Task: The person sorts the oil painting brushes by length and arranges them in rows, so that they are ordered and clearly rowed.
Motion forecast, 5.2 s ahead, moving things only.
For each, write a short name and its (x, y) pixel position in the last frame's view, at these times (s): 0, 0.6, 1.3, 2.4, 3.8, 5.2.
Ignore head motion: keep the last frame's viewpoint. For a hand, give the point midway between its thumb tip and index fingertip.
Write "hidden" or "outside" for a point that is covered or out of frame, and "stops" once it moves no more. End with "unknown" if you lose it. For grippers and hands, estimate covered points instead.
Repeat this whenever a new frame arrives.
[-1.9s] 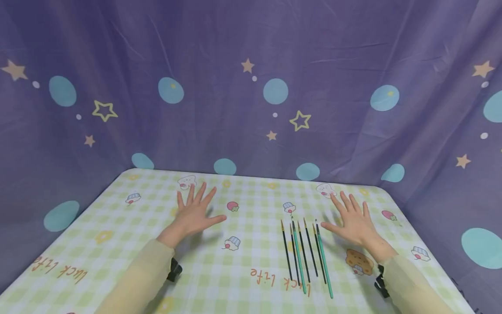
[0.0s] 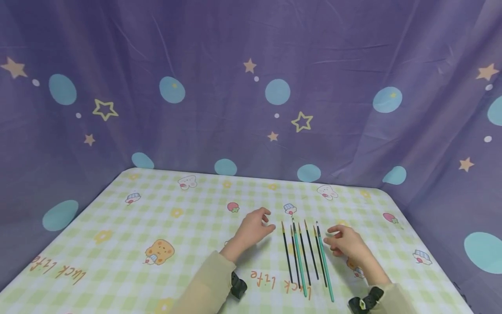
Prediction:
thin black paintbrush: (286, 251) (286, 251) (286, 252) (281, 250) (267, 222) (256, 202)
left hand: (267, 219) (278, 233) (281, 238) (279, 238) (263, 210) (251, 193)

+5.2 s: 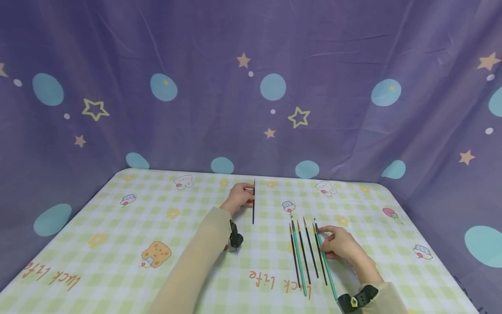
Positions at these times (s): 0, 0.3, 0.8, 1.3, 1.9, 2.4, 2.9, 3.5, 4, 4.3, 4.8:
left hand: (249, 191) (249, 191) (249, 192) (249, 194) (249, 195) (267, 207) (283, 226) (289, 238) (288, 240) stops

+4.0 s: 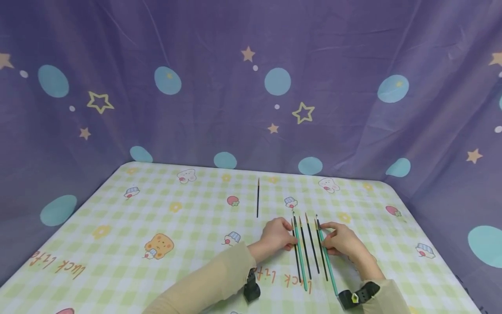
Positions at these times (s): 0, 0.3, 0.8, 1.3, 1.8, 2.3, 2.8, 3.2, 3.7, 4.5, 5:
thin black paintbrush: (296, 250) (295, 250) (293, 249) (290, 246) (288, 244) (284, 236) (274, 222) (261, 209) (249, 199) stops
left hand: (289, 236) (288, 236) (287, 238) (286, 238) (286, 233) (282, 223) (271, 208) (257, 197) (245, 187) stops

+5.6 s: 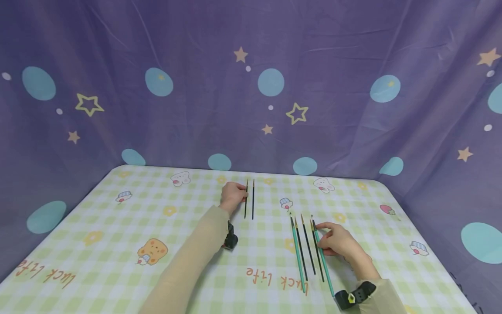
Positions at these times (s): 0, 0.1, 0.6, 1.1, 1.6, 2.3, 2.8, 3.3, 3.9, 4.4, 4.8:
long green paintbrush: (297, 253) (297, 253) (297, 253) (297, 253) (297, 253) (297, 253) (297, 253) (296, 253) (294, 255) (291, 255) (285, 257)
left hand: (241, 191) (241, 191) (240, 192) (244, 198) (261, 213) (287, 231) (291, 232) (290, 233) (288, 232) (287, 232) (281, 231)

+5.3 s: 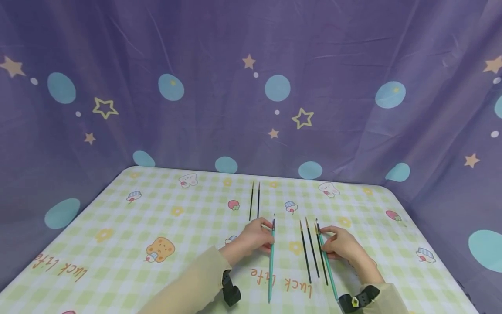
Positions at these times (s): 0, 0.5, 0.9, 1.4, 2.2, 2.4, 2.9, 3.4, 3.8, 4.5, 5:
long green paintbrush: (271, 258) (259, 264) (255, 267) (255, 268) (257, 240) stops
left hand: (268, 235) (254, 240) (251, 244) (251, 244) (269, 235) (276, 235) (291, 236) (298, 237) (300, 240) stops

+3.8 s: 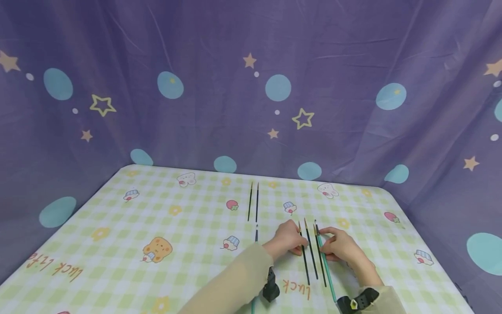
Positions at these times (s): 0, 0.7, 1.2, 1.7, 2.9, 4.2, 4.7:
thin black paintbrush: (304, 252) (303, 253) (300, 251) (295, 240) (248, 207) (245, 202) (245, 201)
left hand: (299, 241) (295, 239) (296, 242) (292, 227) (244, 195) (240, 193) (239, 193)

